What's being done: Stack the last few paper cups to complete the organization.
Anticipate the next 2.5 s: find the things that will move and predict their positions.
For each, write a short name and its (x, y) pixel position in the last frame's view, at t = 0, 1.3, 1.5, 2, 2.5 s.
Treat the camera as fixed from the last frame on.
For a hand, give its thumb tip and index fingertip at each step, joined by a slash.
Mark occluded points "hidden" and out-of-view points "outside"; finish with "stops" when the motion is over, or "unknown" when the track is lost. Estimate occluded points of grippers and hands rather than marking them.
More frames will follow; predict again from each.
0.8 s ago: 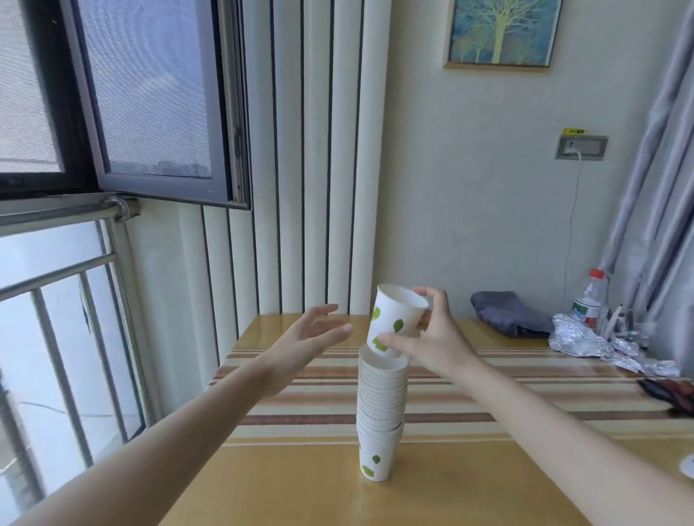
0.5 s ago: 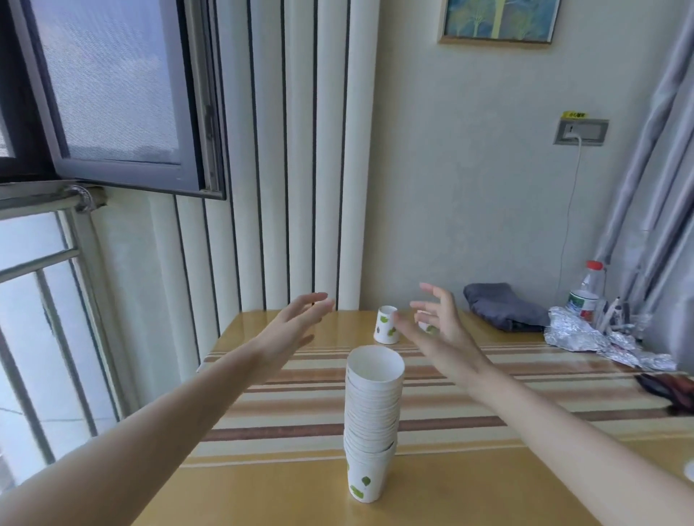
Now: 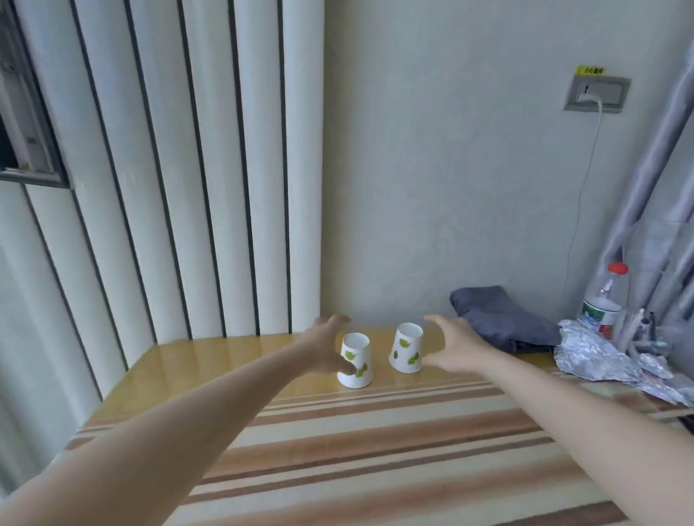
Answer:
white paper cup with green leaves: (355, 360) (279, 328) (258, 438) outside hidden
white paper cup with green leaves: (407, 348) (411, 345) (469, 444) (470, 503) outside
left hand: (355, 367)/(347, 316) (307, 354)/(262, 272) outside/(274, 336) outside/(272, 450) outside/(289, 491)
right hand: (419, 362)/(422, 318) (360, 387)/(413, 286) (409, 514)/(452, 343) outside/(493, 359) outside/(318, 506)

